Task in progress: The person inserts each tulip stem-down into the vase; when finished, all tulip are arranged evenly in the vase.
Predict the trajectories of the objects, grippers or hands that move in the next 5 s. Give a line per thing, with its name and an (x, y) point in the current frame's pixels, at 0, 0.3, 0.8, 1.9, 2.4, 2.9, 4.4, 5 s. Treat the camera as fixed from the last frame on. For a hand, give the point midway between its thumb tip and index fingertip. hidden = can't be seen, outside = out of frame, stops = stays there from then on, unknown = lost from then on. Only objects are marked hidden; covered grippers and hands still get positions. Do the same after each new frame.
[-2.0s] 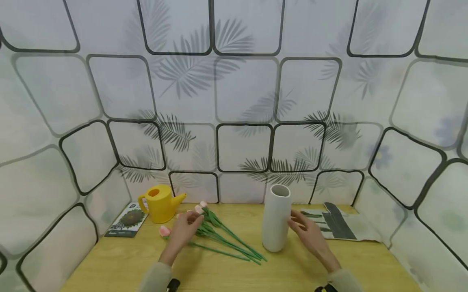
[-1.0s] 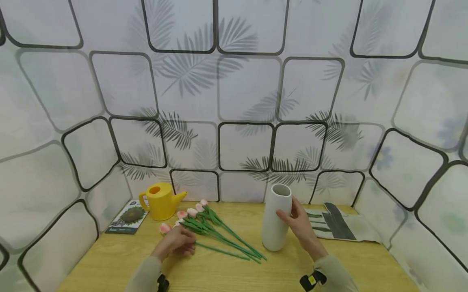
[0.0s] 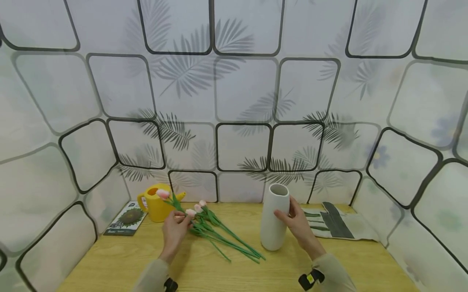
pink tulip with green stem: (192, 221) (192, 212) (199, 202) (206, 175) (207, 168) (214, 163) (267, 167) (279, 177)
left hand: (189, 215) (189, 207) (200, 198) (206, 171) (206, 163) (210, 158) (268, 164) (280, 174)

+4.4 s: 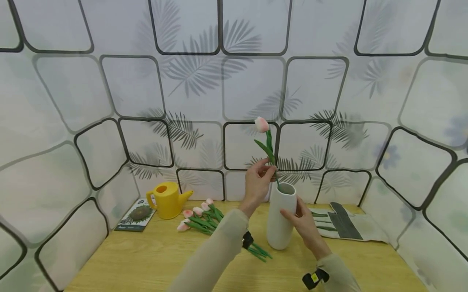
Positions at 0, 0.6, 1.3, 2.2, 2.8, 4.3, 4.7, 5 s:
pink tulip with green stem: (274, 165) (286, 176) (288, 180) (290, 185) stops
left hand: (275, 162) (286, 172) (288, 179) (286, 180) (266, 184) (215, 226) (214, 232) (215, 230)

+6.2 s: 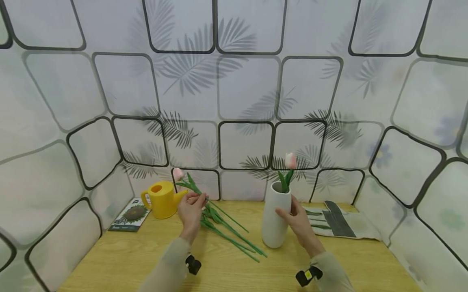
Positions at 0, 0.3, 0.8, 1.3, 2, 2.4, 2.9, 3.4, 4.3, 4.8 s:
pink tulip with loose white petal: (206, 199) (208, 192) (215, 182) (217, 167) (221, 154) (233, 154) (249, 158) (269, 165) (278, 178) (278, 180)
left hand: (203, 193) (206, 187) (212, 175) (216, 162) (217, 147) (229, 147) (248, 152) (269, 160) (278, 175) (278, 176)

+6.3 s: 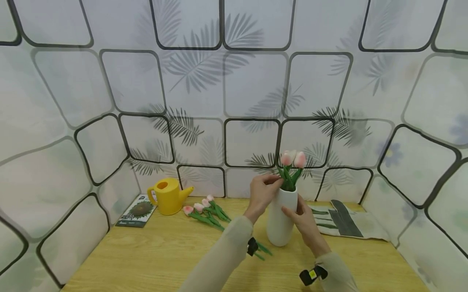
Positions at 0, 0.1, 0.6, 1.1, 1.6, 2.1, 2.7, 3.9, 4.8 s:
deeper pink tulip with green stem: (218, 226) (218, 226) (218, 226) (218, 226) (218, 226) (218, 226) (218, 226) (218, 226) (213, 207)
left hand: (283, 178) (283, 178) (280, 179) (271, 183) (250, 195) (234, 204) (222, 208) (212, 220) (209, 203)

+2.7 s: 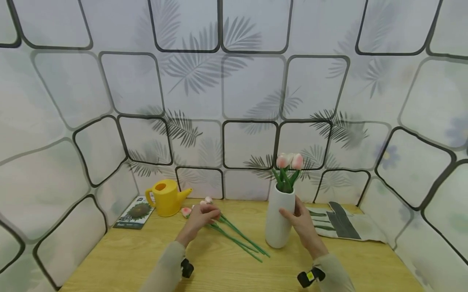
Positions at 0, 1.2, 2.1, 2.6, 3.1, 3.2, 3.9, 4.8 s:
deeper pink tulip with green stem: (217, 228) (215, 228) (210, 209) (210, 200) (212, 195) (212, 194) (213, 179) (222, 161)
left hand: (220, 210) (210, 222) (207, 205) (206, 196) (209, 189) (209, 188) (208, 172) (216, 154)

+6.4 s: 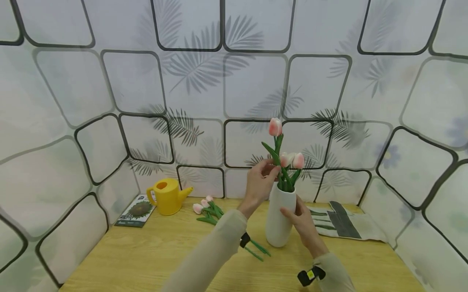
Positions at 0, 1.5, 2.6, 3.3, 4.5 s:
deeper pink tulip with green stem: (279, 167) (293, 180) (292, 186) stops
left hand: (280, 164) (291, 183) (286, 184) (272, 183) (225, 204)

